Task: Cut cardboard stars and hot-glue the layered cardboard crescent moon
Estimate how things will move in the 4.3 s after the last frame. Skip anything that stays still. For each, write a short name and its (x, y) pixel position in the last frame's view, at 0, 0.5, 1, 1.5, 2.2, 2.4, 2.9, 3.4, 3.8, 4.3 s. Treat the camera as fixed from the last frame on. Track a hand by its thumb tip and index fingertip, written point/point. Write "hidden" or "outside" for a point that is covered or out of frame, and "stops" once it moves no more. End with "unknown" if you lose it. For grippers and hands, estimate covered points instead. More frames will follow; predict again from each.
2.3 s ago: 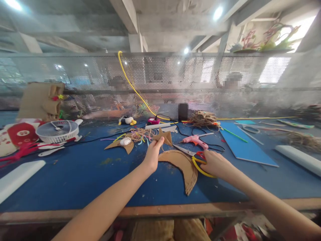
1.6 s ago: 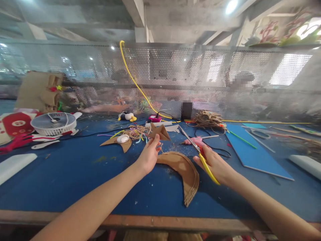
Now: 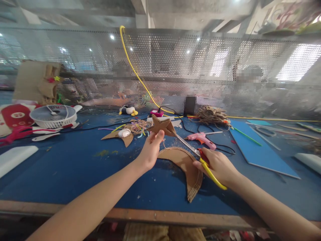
brown cardboard star: (162, 126) (163, 127) (163, 127) (165, 128) (166, 130) stops
left hand: (161, 131)/(162, 137) (162, 132)/(161, 139) (163, 131)/(163, 136) (164, 133)/(161, 141) (165, 133)/(167, 133) (164, 134)/(166, 137) (166, 135)/(168, 138) (168, 135)/(168, 140) (166, 135)/(167, 137) (167, 135)/(168, 137)

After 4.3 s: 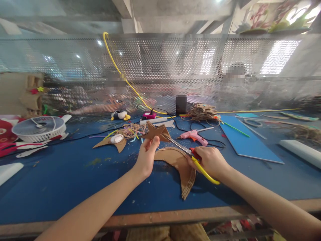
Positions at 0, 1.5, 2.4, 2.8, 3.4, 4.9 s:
scissors with red and yellow handles: (193, 155) (188, 154) (188, 154) (189, 154) (195, 149) (197, 145)
brown cardboard star: (157, 133) (152, 130) (154, 129) (154, 130) (152, 130) (176, 146)
left hand: (157, 137)/(159, 139) (154, 133)/(150, 142) (155, 131)/(150, 140) (155, 133)/(152, 141) (152, 129)/(149, 136) (174, 150)/(173, 150)
right hand: (188, 157)/(198, 160) (185, 156)/(196, 161) (182, 156)/(194, 156) (179, 164)/(193, 157) (185, 150)/(194, 150) (183, 153)/(190, 147)

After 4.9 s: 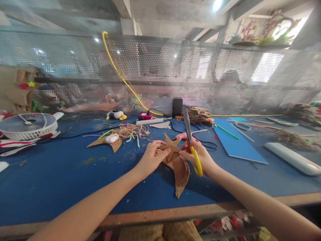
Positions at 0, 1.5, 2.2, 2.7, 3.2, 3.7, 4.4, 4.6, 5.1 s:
scissors with red and yellow handles: (192, 146) (200, 149) (202, 157) (202, 158) (198, 160) (193, 161) (191, 157) stops
brown cardboard star: (172, 146) (151, 135) (160, 139) (162, 140) (160, 137) (159, 138) stops
left hand: (169, 150)/(169, 151) (152, 135)/(152, 138) (161, 141)/(159, 139) (163, 143)/(162, 143) (159, 141)/(158, 137) (156, 142)/(153, 140) (156, 142)/(153, 140) (156, 141)/(154, 139) (159, 143)/(152, 133)
right hand: (178, 153)/(185, 148) (198, 153)/(206, 161) (198, 166)/(208, 164) (196, 167)/(208, 165) (188, 162)/(203, 165) (185, 162)/(195, 163) (185, 158)/(195, 159) stops

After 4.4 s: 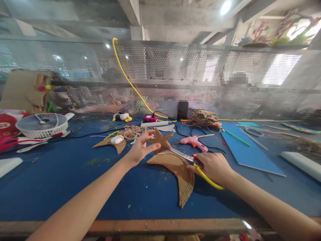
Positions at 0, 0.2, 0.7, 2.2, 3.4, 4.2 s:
scissors with red and yellow handles: (197, 163) (197, 164) (195, 162) (198, 162) (198, 162) (193, 156)
brown cardboard star: (153, 141) (154, 141) hidden (132, 144) stops
left hand: (161, 145)/(157, 144) (161, 144)/(159, 142) (163, 147)/(156, 136) (160, 140)/(158, 143) (163, 145)/(160, 147) (157, 137)/(157, 143)
right hand: (190, 164)/(201, 165) (190, 165)/(201, 167) (189, 163)/(201, 166) (191, 164)/(202, 165) (193, 163)/(200, 162) (194, 159)/(196, 159)

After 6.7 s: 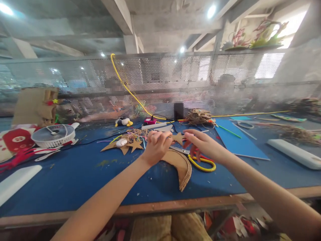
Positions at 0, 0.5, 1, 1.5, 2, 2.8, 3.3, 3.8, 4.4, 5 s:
scissors with red and yellow handles: (192, 156) (192, 156) (192, 156) (190, 153) (191, 135) (192, 137) (191, 139) (188, 140) (188, 137) (192, 147)
brown cardboard star: (177, 139) (179, 139) (169, 141) (163, 138) (173, 145) (177, 143) (173, 142) (174, 142) (157, 128) (163, 129)
left hand: (173, 143)/(172, 143) (172, 142)/(172, 137) (174, 143)/(171, 139) (162, 134)/(162, 137) (174, 145)/(168, 148) (176, 148)/(179, 151) (167, 143)/(173, 140) (163, 136)/(169, 141) (155, 132)/(157, 137) (158, 135)/(159, 142)
right hand: (184, 136)/(181, 133) (184, 135)/(182, 133) (186, 144)/(185, 144) (194, 160)/(197, 157) (182, 135)/(184, 141) (180, 140)/(188, 137) (178, 141)/(182, 140) (178, 144)/(184, 140) (183, 136)/(186, 145) (187, 152)/(194, 158)

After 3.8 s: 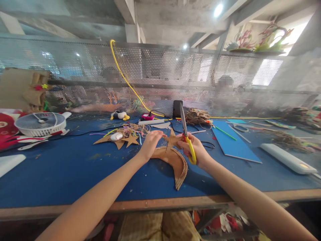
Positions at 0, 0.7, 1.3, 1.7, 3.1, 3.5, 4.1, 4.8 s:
scissors with red and yellow handles: (187, 139) (187, 135) (188, 145) (189, 147) (189, 150) stops
brown cardboard star: (172, 140) (156, 124) (161, 125) (165, 125) (167, 127) (167, 126) (168, 126) (170, 128)
left hand: (161, 133)/(167, 138) (153, 128)/(154, 134) (156, 131)/(157, 139) (159, 132)/(159, 140) (160, 132)/(159, 139) (160, 132)/(159, 140) (161, 132)/(161, 138) (163, 134)/(164, 140)
right hand: (177, 142)/(182, 138) (183, 134)/(184, 143) (185, 151)/(191, 157) (186, 151)/(187, 158) (182, 152)/(187, 160) stops

